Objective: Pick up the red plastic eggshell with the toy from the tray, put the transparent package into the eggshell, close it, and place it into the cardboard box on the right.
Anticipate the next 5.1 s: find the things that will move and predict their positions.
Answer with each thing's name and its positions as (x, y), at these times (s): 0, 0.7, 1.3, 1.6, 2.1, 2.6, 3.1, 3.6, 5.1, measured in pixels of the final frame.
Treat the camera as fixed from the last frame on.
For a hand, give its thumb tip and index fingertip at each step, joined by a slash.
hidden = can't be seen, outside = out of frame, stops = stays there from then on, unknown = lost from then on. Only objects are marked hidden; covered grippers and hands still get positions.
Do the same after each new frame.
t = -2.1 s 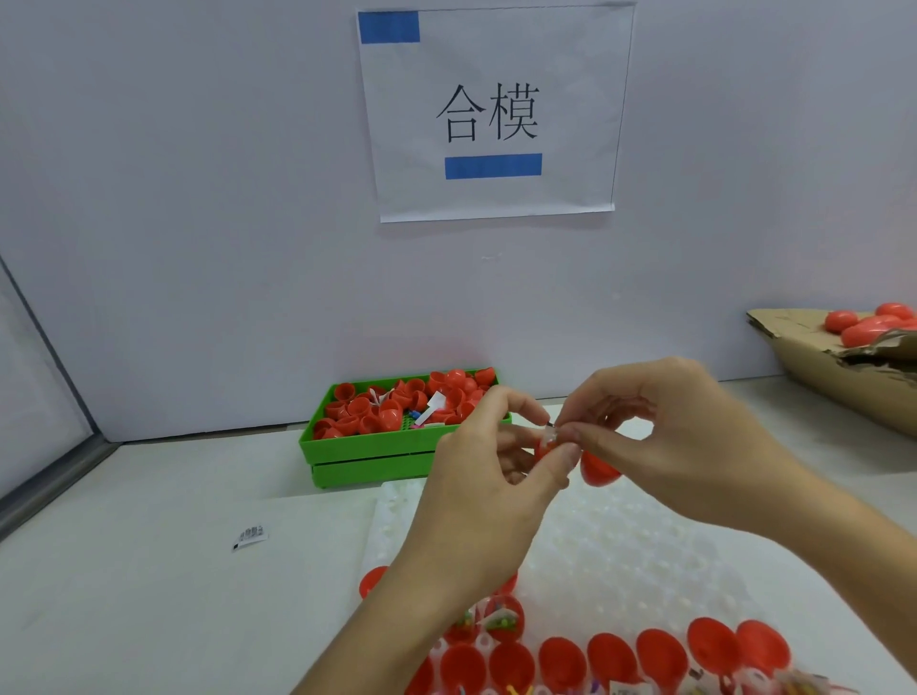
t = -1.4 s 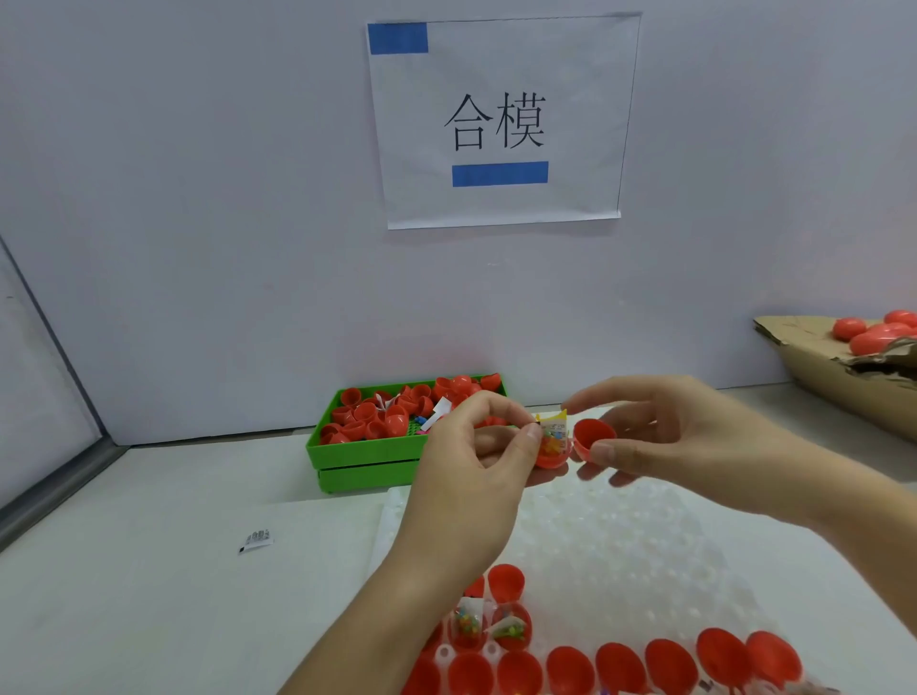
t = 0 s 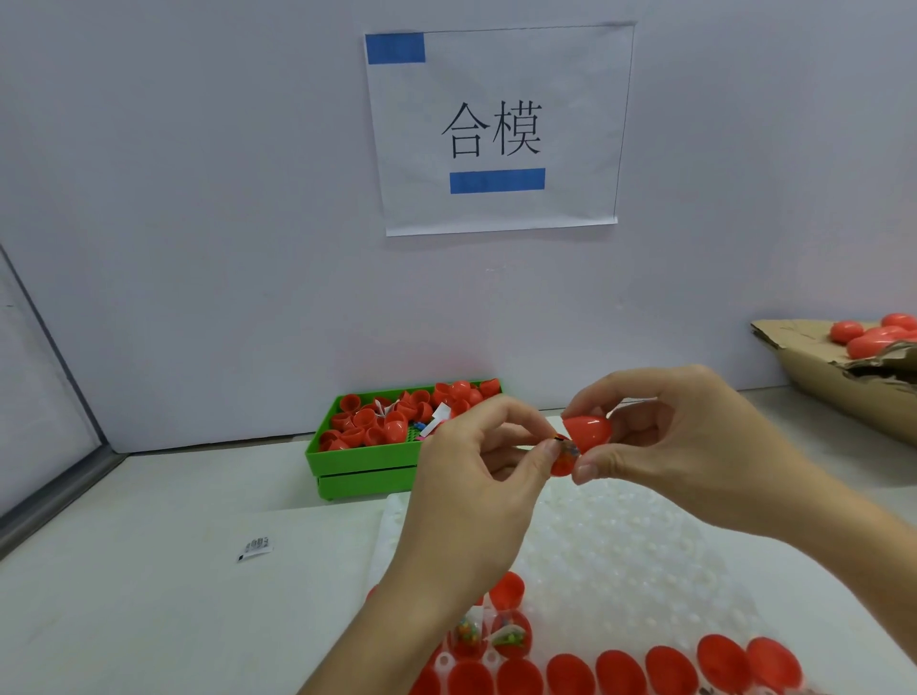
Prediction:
red plastic eggshell with yellow packaged toy: (579, 440) (571, 433) (565, 435) (561, 435) (560, 420) (555, 423) (553, 425) (551, 427) (549, 442)
left hand: (563, 439)/(563, 444) (556, 436)/(574, 422) (551, 429)/(559, 432) (554, 427)/(550, 422) (566, 440)/(561, 388) (556, 438)/(559, 392) (563, 453)/(560, 394) (554, 449)/(553, 378) (539, 451)/(552, 411)
right hand: (573, 478)/(559, 418) (561, 468)/(553, 420) (555, 465)/(544, 425) (553, 466)/(541, 419) (562, 449)/(550, 409) (569, 442)/(545, 404) (558, 438)/(544, 404) (561, 438)/(543, 403) (560, 448)/(526, 421)

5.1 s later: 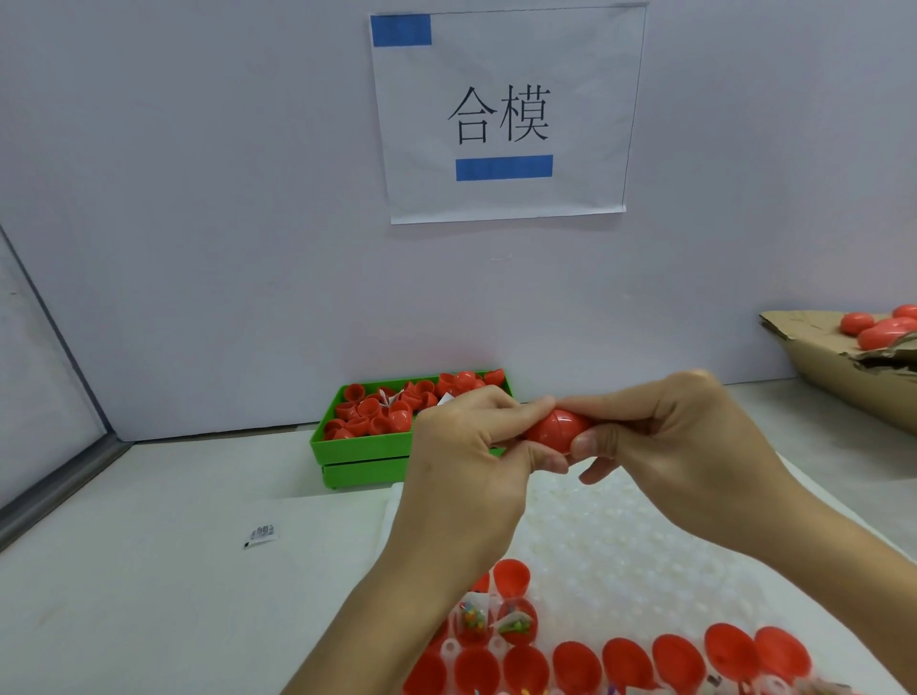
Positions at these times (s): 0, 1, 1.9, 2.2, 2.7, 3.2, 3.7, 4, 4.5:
red plastic eggshell with yellow packaged toy: (557, 430) (557, 441) (567, 421) (568, 424) (571, 418) (562, 438) (534, 416) (536, 427) (555, 416)
left hand: (547, 438)/(561, 398) (560, 449)/(575, 416) (581, 422)/(573, 373) (583, 429)/(574, 376) (569, 371)/(600, 388) (543, 400)/(590, 424) (562, 420)/(552, 400) (579, 448)/(552, 414) (600, 444)/(569, 386)
right hand: (568, 436)/(535, 408) (576, 447)/(533, 426) (579, 397)/(524, 393) (581, 400)/(527, 390) (565, 402)/(529, 388) (556, 435)/(518, 424) (539, 452)/(521, 361) (550, 429)/(543, 409) (568, 416)/(575, 405)

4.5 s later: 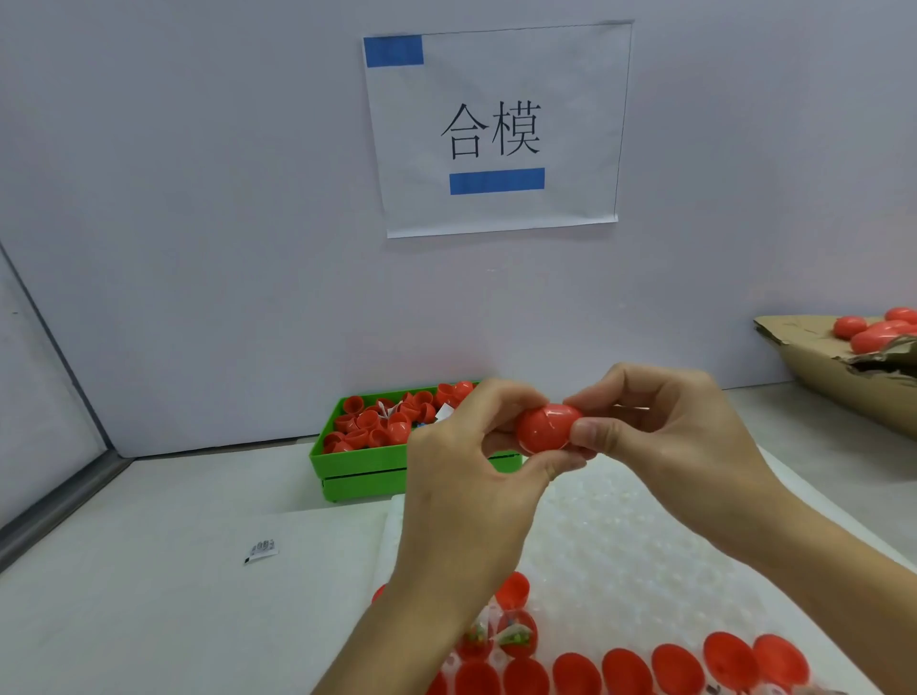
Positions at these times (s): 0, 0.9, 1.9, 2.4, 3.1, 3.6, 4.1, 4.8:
red plastic eggshell with yellow packaged toy: (549, 428) (510, 432) (537, 426) (513, 414) (523, 438) (579, 392) (553, 408) (519, 434)
left hand: (594, 456)/(561, 399) (524, 450)/(518, 419) (573, 446)/(547, 392) (493, 377)/(550, 409) (538, 407)/(545, 418) (502, 381)/(547, 420) (531, 387)/(576, 421) (561, 441)/(541, 401)
right hand: (562, 428)/(568, 417) (537, 435)/(508, 425) (569, 412)/(538, 423) (559, 398)/(552, 489) (508, 492)/(508, 416) (598, 380)/(550, 379) (555, 423)/(536, 382) (539, 432)/(519, 418)

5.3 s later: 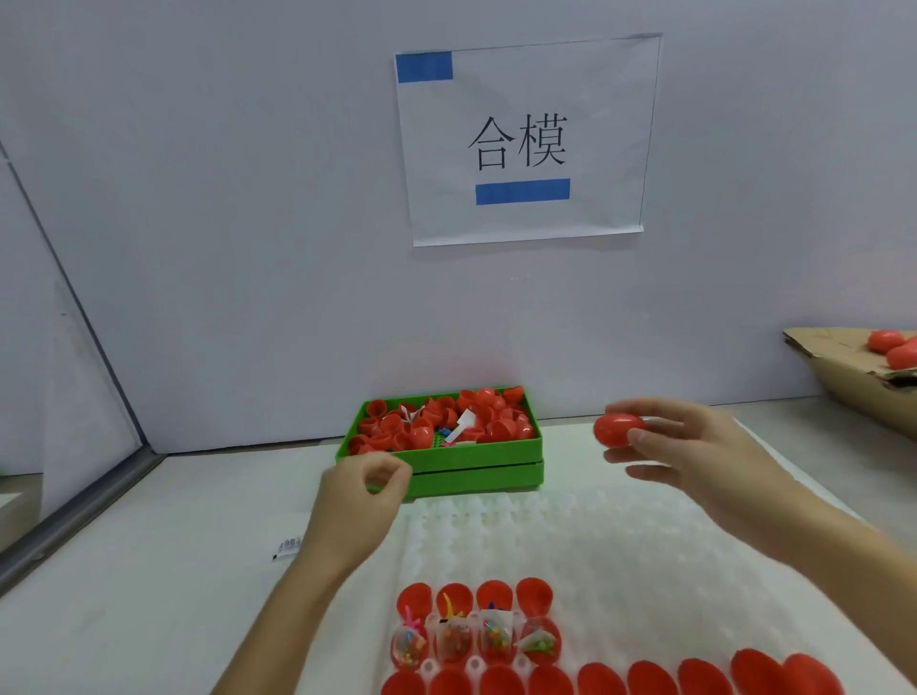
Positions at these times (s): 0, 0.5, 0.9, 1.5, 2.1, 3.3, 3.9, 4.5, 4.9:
red plastic eggshell with yellow packaged toy: (619, 430) (739, 455) (722, 445) (703, 412) hidden hidden hidden hidden hidden
red plastic eggshell with green packaged toy: (539, 623) (539, 623) (539, 623) (539, 623) (539, 623) (538, 623) (601, 531) (585, 472) (562, 472)
left hand: (410, 466)/(420, 474) (424, 508)/(426, 493) (413, 500)/(420, 493) (390, 494)/(415, 497) (394, 504)/(417, 503) (378, 502)/(401, 493) (529, 463)/(540, 456) (589, 492)/(570, 454) (585, 487)/(569, 451)
right hand: (629, 433)/(608, 414) (750, 474)/(745, 450) (731, 457)/(731, 443) (708, 408)/(709, 416) (785, 467)/(752, 447) (525, 580)/(527, 588) (594, 495)/(620, 512) (594, 440)/(621, 469) (554, 449)/(566, 458)

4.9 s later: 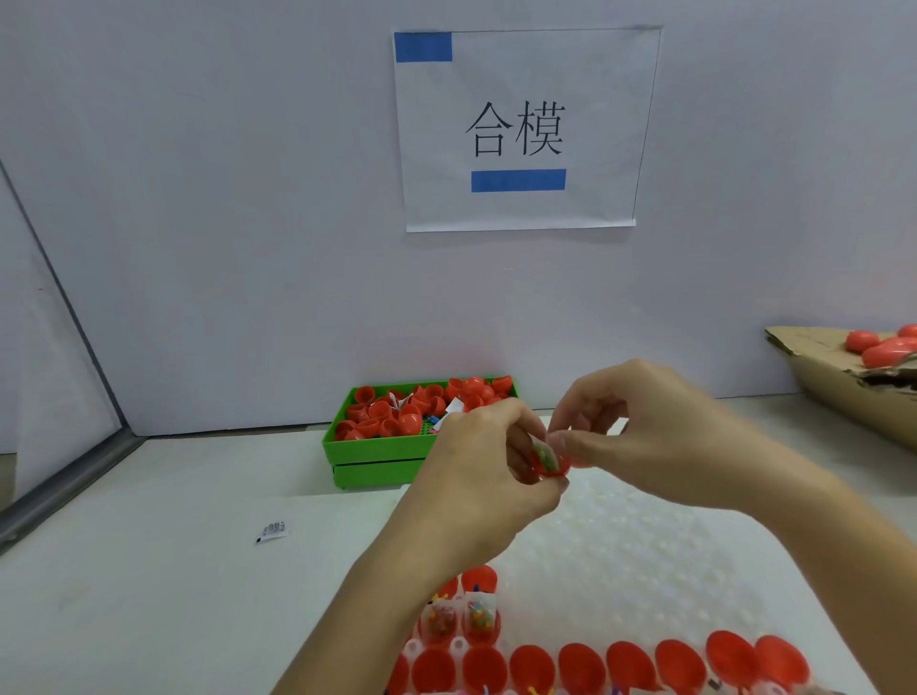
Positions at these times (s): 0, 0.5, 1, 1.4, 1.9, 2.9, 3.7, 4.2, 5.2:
red plastic eggshell with green packaged toy: (550, 457) (553, 448) (551, 444) (565, 450) (557, 420) (555, 403) (554, 393) (552, 382) (534, 380)
left hand: (572, 473)/(557, 437) (565, 464)/(558, 432) (564, 459)/(552, 422) (573, 461)/(568, 431) (556, 437)/(548, 413) (564, 409)/(552, 400) (563, 398)/(545, 389) (552, 393)/(544, 362) (546, 400)/(530, 357)
right hand: (543, 435)/(554, 444) (535, 408)/(548, 441) (548, 419)/(548, 422) (551, 434)/(558, 432) (613, 329)/(580, 332) (560, 426)/(544, 387) (550, 422)/(534, 382) (549, 413)/(534, 374) (543, 394)/(526, 357)

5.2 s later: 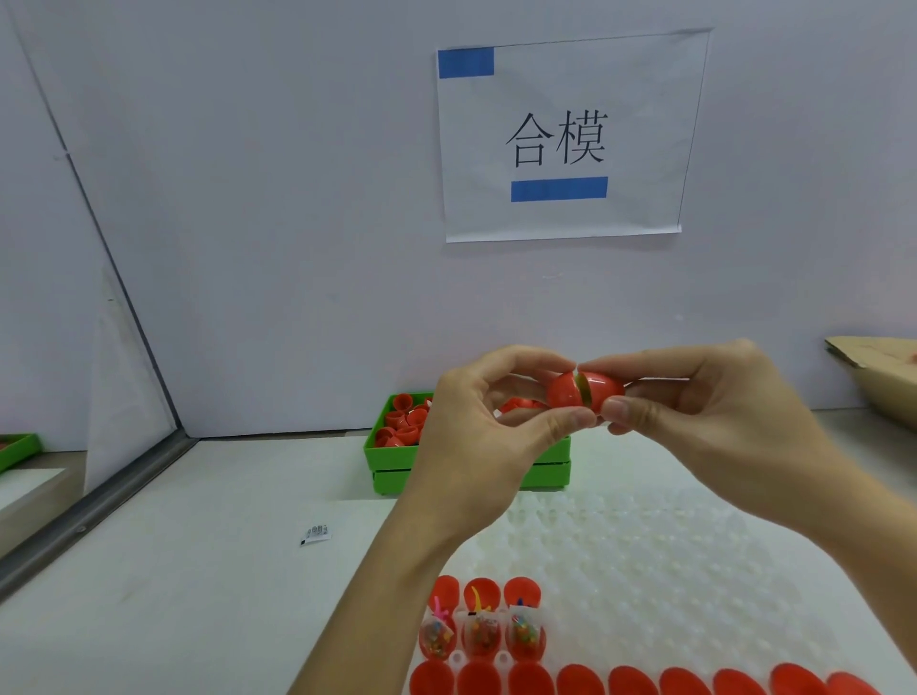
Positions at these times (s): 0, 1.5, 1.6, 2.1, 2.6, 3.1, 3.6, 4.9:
red plastic eggshell with green packaged toy: (585, 391) (585, 404) (584, 408) (578, 416) (594, 387) (598, 394) (610, 395) (530, 419)
left hand: (598, 413)/(580, 368) (564, 422)/(579, 404) (566, 426)/(573, 408) (609, 428)/(584, 402) (600, 376)/(610, 369) (586, 390)/(612, 371) (609, 379)/(636, 362) (525, 402)/(561, 391)
right hand: (593, 406)/(578, 368) (593, 408)/(566, 381) (593, 411)/(566, 390) (554, 427)/(538, 405) (608, 384)/(551, 362) (613, 391)/(557, 361) (621, 401)/(570, 353) (572, 448)/(554, 326)

